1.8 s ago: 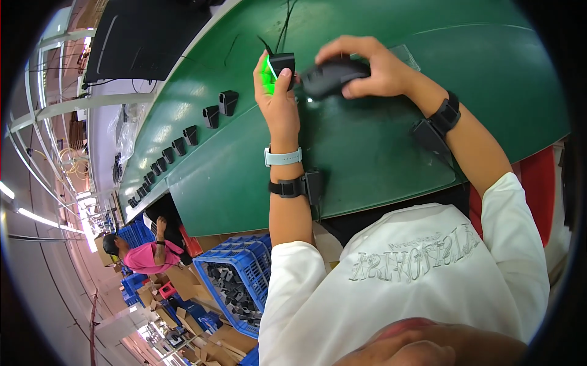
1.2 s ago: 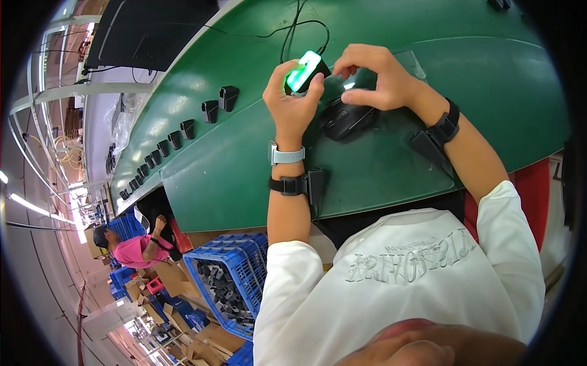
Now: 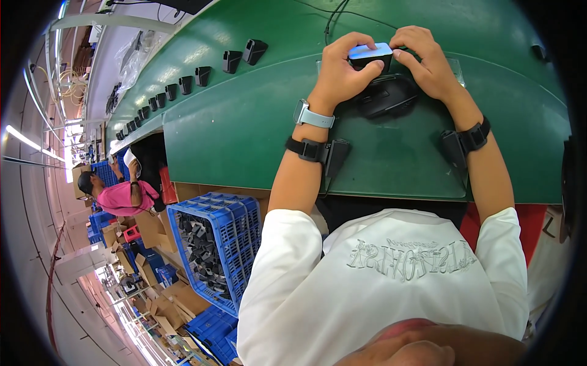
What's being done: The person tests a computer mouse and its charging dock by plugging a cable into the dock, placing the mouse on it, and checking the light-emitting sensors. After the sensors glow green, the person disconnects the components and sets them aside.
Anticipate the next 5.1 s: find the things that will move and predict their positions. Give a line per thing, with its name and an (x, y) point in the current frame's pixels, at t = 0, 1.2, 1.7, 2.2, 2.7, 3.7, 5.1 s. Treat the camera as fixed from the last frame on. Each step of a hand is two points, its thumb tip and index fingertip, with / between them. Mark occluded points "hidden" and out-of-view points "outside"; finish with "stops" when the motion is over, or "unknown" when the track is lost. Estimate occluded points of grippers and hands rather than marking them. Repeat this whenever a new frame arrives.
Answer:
black computer mouse: (388, 97) (388, 97) (388, 97) (388, 97) (388, 97) (373, 102) (385, 39)
black charging dock: (370, 58) (278, 47) (260, 53) stops
black charging dock: hidden hidden hidden hidden (348, 30) (318, 45) (358, 62)
thin black cable: (394, 30) (383, 25) (380, 28) (377, 31) (374, 35) (308, 19) (329, 36)
left hand: (378, 65)/(372, 49) (282, 20)/(262, 21) unknown
right hand: (400, 53)/(396, 47) (380, 64)/(379, 59) (350, 65)/(348, 55) (361, 64)/(356, 58) (384, 36)/(377, 44) (392, 117)/(364, 82) (390, 67)/(401, 16)

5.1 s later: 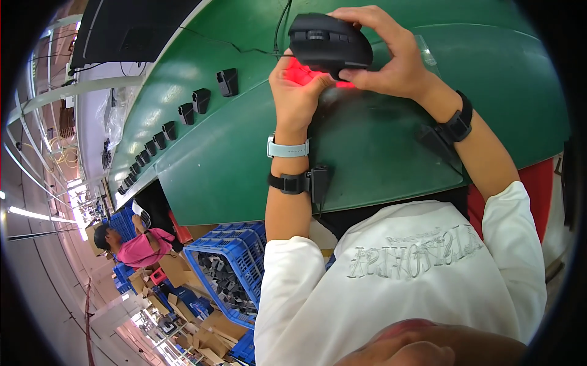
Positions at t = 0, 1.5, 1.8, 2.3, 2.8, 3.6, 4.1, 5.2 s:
black computer mouse: (330, 43) (348, 102) stops
black charging dock: (314, 73) (301, 60) (308, 62) (320, 63) (318, 61) (289, 53) (243, 68) (229, 70)
thin black cable: (278, 55) (319, 32) (329, 34) (341, 40) (342, 34) (346, 21) (343, 31) (341, 29)
left hand: (332, 73)/(315, 48) (322, 58)/(299, 50) (330, 61)/(307, 51) (341, 65)/(320, 54) (342, 67)/(323, 47) (308, 61)/(290, 43) (236, 60)/(229, 64) (231, 73)/(215, 77)
right hand: (345, 71)/(338, 10) (360, 108)/(338, 76) (356, 82)/(347, 60) (352, 45)/(339, 34) (353, 52)/(344, 42) (353, 32)/(351, 29) (349, 51)/(344, 47) (337, 66)/(326, 64)

